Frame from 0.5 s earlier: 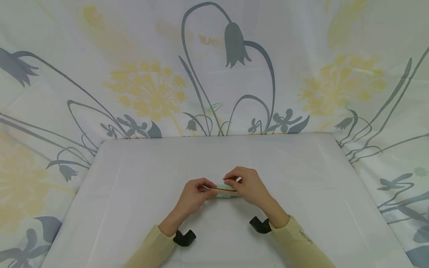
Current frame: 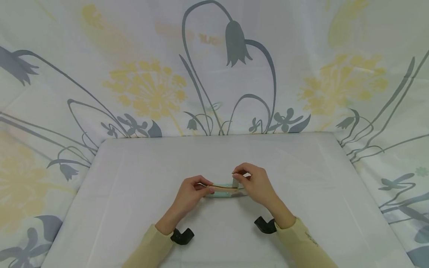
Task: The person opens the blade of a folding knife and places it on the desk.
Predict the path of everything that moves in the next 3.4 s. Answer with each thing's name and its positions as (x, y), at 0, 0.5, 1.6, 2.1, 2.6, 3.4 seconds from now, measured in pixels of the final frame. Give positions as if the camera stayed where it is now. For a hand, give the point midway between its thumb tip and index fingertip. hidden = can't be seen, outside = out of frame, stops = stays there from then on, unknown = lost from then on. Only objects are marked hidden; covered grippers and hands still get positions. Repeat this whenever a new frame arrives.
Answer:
folding knife with peach handle: (228, 189) (226, 188) (227, 181) stops
left hand: (215, 187) (213, 186) (209, 183) (207, 178) stops
right hand: (234, 175) (245, 174) (254, 178) (251, 178) stops

